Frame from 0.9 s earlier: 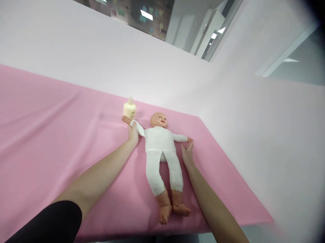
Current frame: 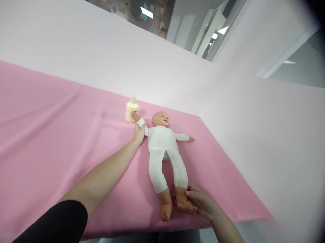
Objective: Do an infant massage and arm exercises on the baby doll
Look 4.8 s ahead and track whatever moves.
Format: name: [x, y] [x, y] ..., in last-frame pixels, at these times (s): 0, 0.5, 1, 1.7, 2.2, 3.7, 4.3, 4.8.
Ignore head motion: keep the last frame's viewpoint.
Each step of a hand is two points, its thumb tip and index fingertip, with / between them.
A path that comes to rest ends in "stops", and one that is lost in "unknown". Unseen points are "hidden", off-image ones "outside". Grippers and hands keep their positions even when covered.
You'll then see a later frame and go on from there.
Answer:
baby doll in white outfit: [164, 148] [164, 149] [162, 149] stops
left hand: [145, 124]/[142, 123] [152, 126]/[151, 118] [151, 128]/[146, 118] [150, 128]/[150, 125] [157, 132]/[152, 121] [154, 129]/[148, 117] [150, 129]/[149, 124] [158, 136]/[156, 125]
right hand: [185, 193]/[179, 190] [187, 164]/[182, 167] [182, 129]/[179, 127] [175, 132]/[176, 125] [173, 134]/[182, 125] [176, 134]/[181, 124] [175, 133]/[176, 125] [171, 136]/[181, 125]

